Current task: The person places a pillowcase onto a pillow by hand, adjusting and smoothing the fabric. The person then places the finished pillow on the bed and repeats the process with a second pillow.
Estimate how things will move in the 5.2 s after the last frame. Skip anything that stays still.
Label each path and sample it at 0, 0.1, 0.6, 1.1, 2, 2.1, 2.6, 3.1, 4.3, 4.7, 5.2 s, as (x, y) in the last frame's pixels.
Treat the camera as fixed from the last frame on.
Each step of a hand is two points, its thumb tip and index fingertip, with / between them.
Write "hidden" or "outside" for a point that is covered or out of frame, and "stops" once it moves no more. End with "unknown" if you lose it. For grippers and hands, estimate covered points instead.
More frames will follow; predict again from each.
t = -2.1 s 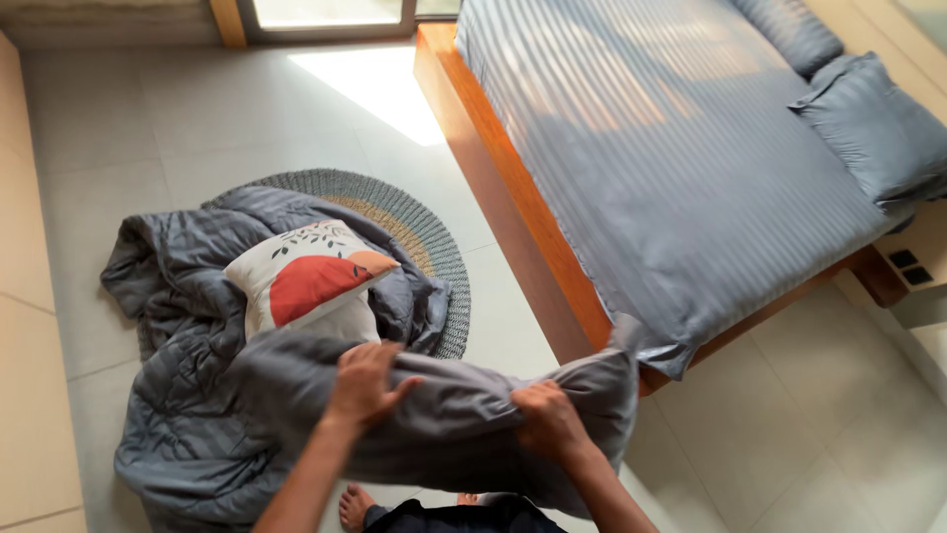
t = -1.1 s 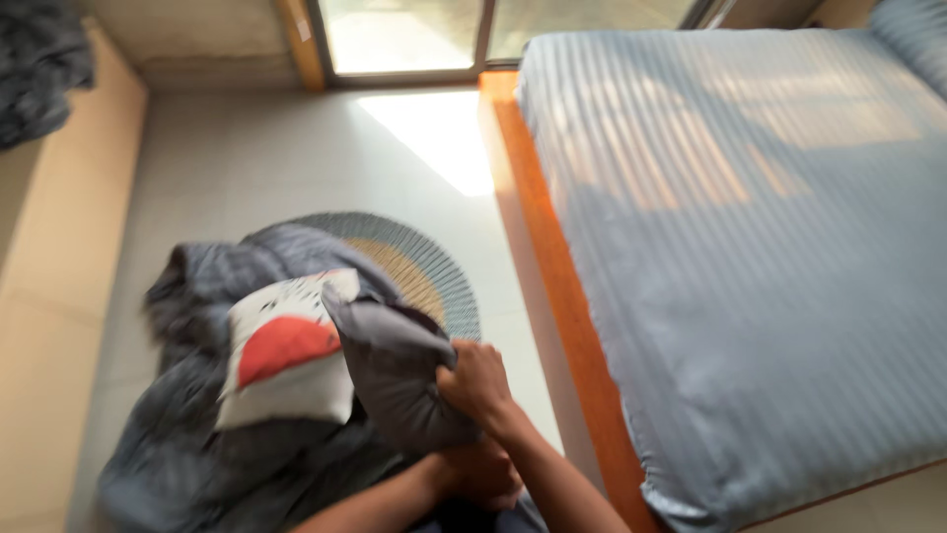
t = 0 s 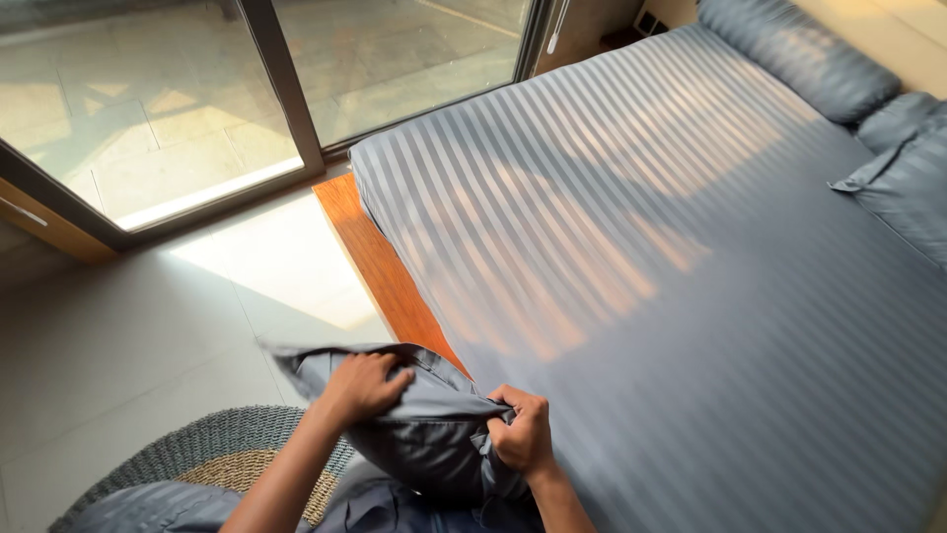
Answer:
dark gray pillowcase: (422, 422) (422, 408) (406, 337) (439, 342) (460, 315) (461, 316) (431, 337) (425, 328) (419, 227) (414, 222) (409, 238)
white pillow: hidden hidden hidden (494, 284) (484, 269) (480, 258) (461, 289) (453, 284) (532, 315) (520, 315) (519, 321)
left hand: (411, 372)/(398, 363) (414, 359)/(408, 351) (433, 295)/(416, 302) (436, 272)/(429, 280) (476, 240)/(478, 235) (495, 261)/(507, 249) (505, 263)/(499, 266) (498, 280)/(500, 280) (491, 202)/(472, 215) (469, 248)/(450, 248) (394, 188)/(365, 166)
right hand: (498, 413)/(490, 406) (497, 404)/(490, 399) (460, 324)/(450, 313) (508, 303)/(518, 307) (537, 333)/(547, 355) (527, 325)/(537, 346) (471, 389)/(480, 396) (456, 300)/(502, 281) (618, 332)/(633, 329) (600, 365)/(631, 374) (446, 264)/(483, 266)

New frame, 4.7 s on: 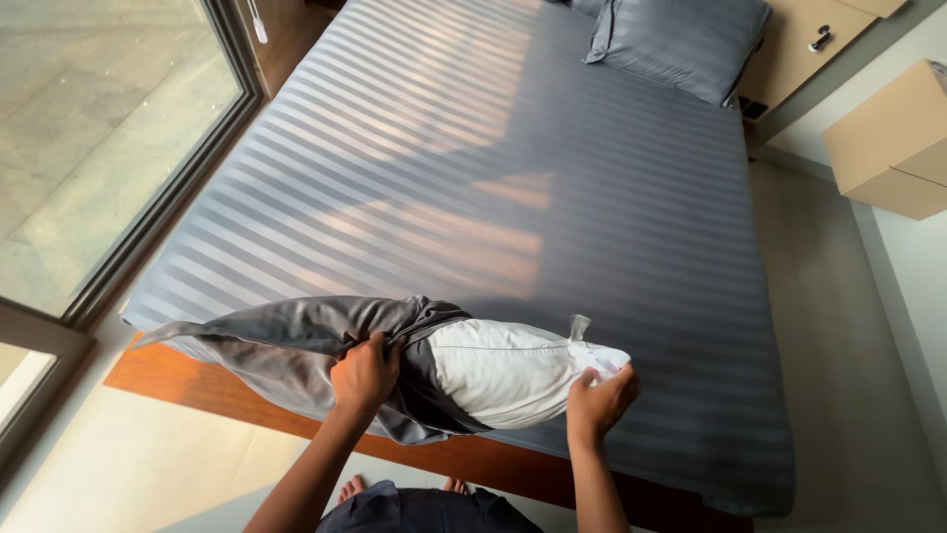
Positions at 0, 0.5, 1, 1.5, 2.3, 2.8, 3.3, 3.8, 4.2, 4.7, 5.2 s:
dark gray pillowcase: (326, 355) (342, 382) (387, 395) (426, 435) (439, 463) (425, 474) (403, 443) (385, 426) (389, 448) (416, 439) (409, 462)
white pillow: (496, 370) (511, 383) (543, 355) (485, 275) (496, 303) (479, 325) (468, 295) (486, 322) (488, 318) (493, 309) (487, 318)
left hand: (403, 340)/(381, 352) (287, 347)/(230, 346) (397, 374)/(408, 373) (408, 354)/(433, 303) (488, 414)/(490, 386) (402, 379)/(411, 352) (480, 415)/(485, 404) (385, 408)/(383, 398) (423, 397)/(413, 379) (431, 434)/(417, 421) (401, 466)/(383, 464)
right hand: (586, 364)/(612, 354) (396, 376)/(428, 348) (423, 337)/(457, 325) (468, 374)/(465, 344) (539, 407)/(532, 377) (490, 436)/(503, 428) (445, 334)/(475, 337) (554, 303)/(540, 308) (437, 376)/(425, 357) (502, 284)/(503, 280) (510, 260)/(518, 289)

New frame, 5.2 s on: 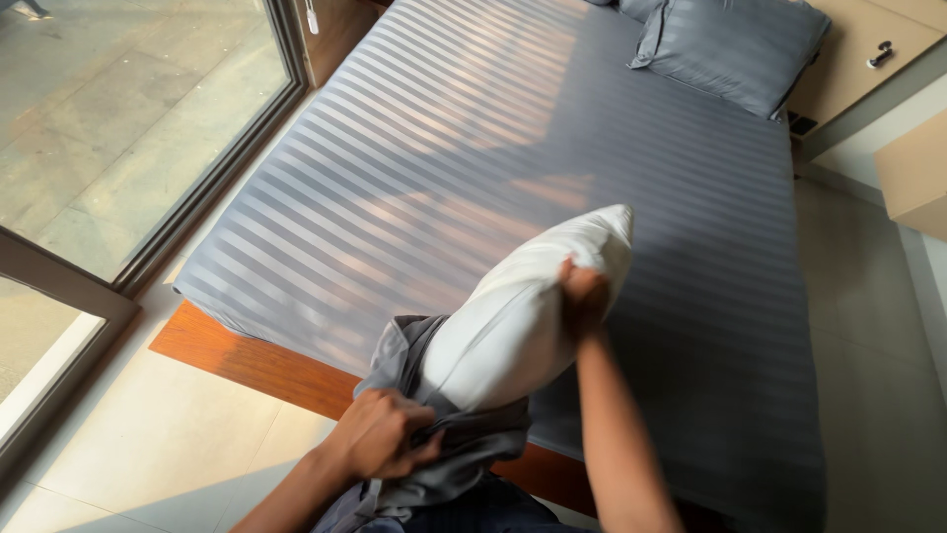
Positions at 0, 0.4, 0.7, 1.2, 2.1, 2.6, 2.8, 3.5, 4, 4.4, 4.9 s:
dark gray pillowcase: (444, 437) (420, 420) (406, 410) (447, 451) outside outside outside hidden hidden hidden hidden
white pillow: (521, 314) (508, 311) (459, 282) (426, 310) hidden hidden hidden hidden hidden hidden hidden
left hand: (436, 439)/(420, 435) (427, 360)/(408, 341) (387, 346)/(366, 349) (443, 424)/(426, 420) outside outside outside unknown
right hand: (552, 259)/(557, 289) (520, 279)/(528, 287) (430, 367)/(436, 336) (462, 428)/(455, 415) outside outside outside unknown

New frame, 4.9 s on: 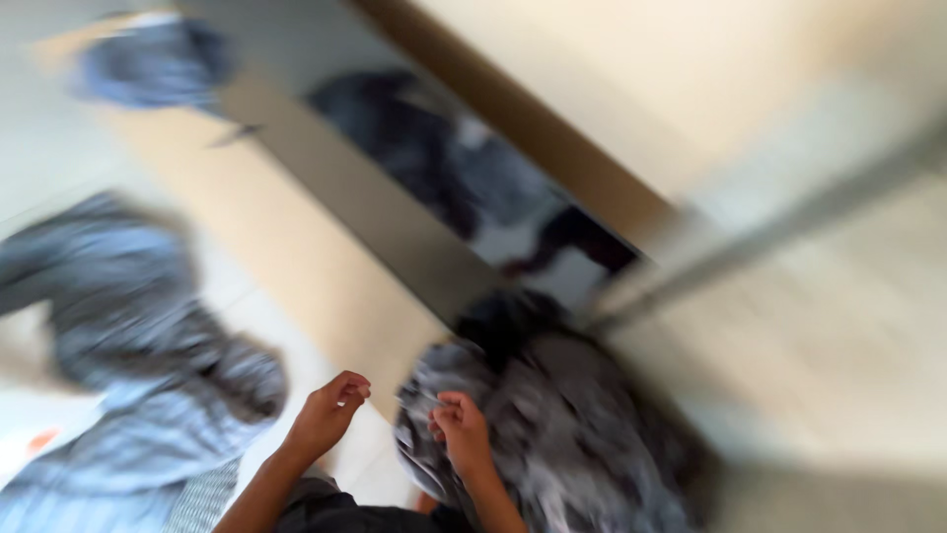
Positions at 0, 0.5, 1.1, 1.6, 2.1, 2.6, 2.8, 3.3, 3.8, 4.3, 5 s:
blue-gray striped pillowcase: (200, 71) (200, 71) (200, 71) (200, 71) (200, 71) (206, 81) (143, 39) outside outside outside outside
left hand: (360, 395)/(365, 386) (170, 472)/(177, 463) (106, 297)/(109, 292) (78, 173)/(81, 167) (119, 123)/(124, 123) (134, 129)/(139, 132) (124, 118)/(130, 122) outside outside outside outside
right hand: (441, 411)/(440, 399) (263, 399)/(264, 397) (180, 244)/(185, 250) (151, 140)/(152, 144) (196, 128)/(195, 121) (219, 128)/(222, 126) (181, 90)/(185, 81) outside outside outside outside

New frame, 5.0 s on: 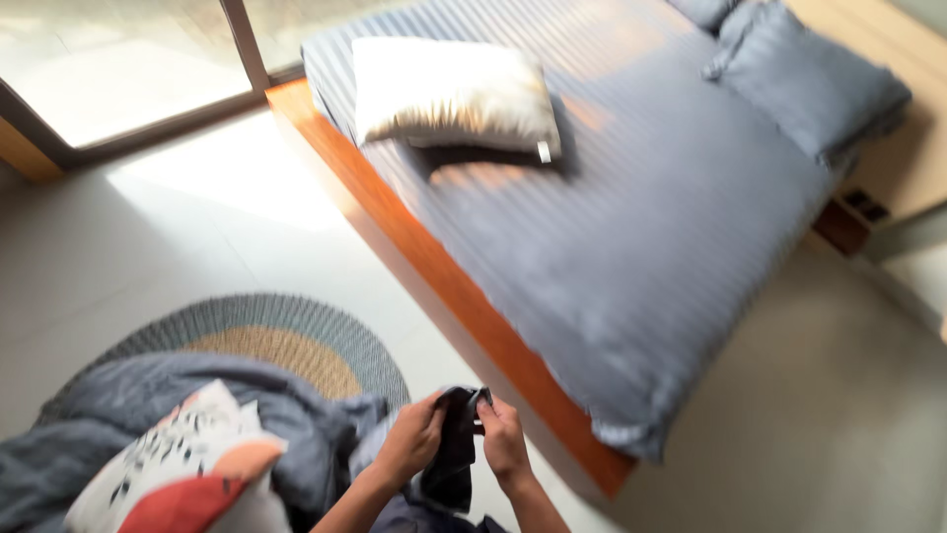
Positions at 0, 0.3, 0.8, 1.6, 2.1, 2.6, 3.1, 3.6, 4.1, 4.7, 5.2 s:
white pillow: (451, 93) (451, 93) (451, 93) (451, 93) (451, 93) (451, 93) (439, 84) (422, 57) outside (384, 38) outside
blue-gray striped pillowcase: (451, 444) (438, 324) (333, 195) (306, 109) (287, 62) (265, 63) (288, 31) (307, 49) (319, 108) (320, 145) (267, 47)
left hand: (440, 405)/(447, 399) (376, 262)/(380, 271) (375, 171)/(369, 146) (278, 60)/(278, 60) outside outside outside (309, 33)/(344, 5) (336, 63)/(351, 60) (314, 95)/(313, 103) outside/(326, 4)
right hand: (483, 400)/(463, 405) (538, 292)/(523, 289) (370, 173)/(363, 147) (300, 63)/(312, 52) (335, 38)/(337, 37) (335, 67)/(355, 83) (354, 132)/(375, 167) (370, 92)/(384, 109) outside (353, 80)/(350, 104) outside

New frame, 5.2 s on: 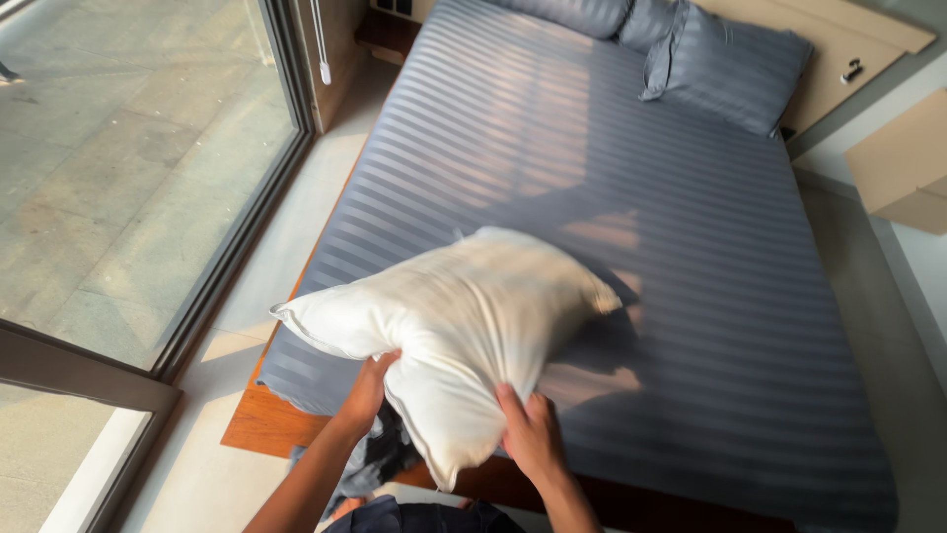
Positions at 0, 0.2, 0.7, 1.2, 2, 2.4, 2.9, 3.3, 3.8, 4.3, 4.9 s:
white pillow: (459, 333) (493, 378) (493, 408) (503, 403) (496, 400) (492, 394) (496, 418) (530, 416) (515, 408) (516, 396) (495, 389)
blue-gray striped pillowcase: (367, 456) (326, 416) (377, 463) (300, 289) (409, 265) (361, 284) (419, 291) (441, 345) (436, 325) (420, 311) (453, 275)
left hand: (392, 354)/(407, 357) (406, 357)/(422, 361) (430, 423)/(418, 404) (351, 159)/(322, 146) (377, 282)/(353, 248) (302, 320)/(291, 278) (422, 325)/(392, 303) (450, 440)/(448, 418) (443, 402)/(432, 380) (453, 392)/(454, 381) (514, 346)/(514, 340)
right hand: (503, 385)/(492, 408) (524, 409)/(556, 467) (429, 326)/(434, 299) (446, 335)/(443, 327) (442, 301)/(443, 296) (446, 297)/(467, 259) (450, 302)/(452, 295) (465, 299)/(463, 296) (464, 347)/(469, 340) (451, 336)/(460, 333) (468, 307)/(471, 312)

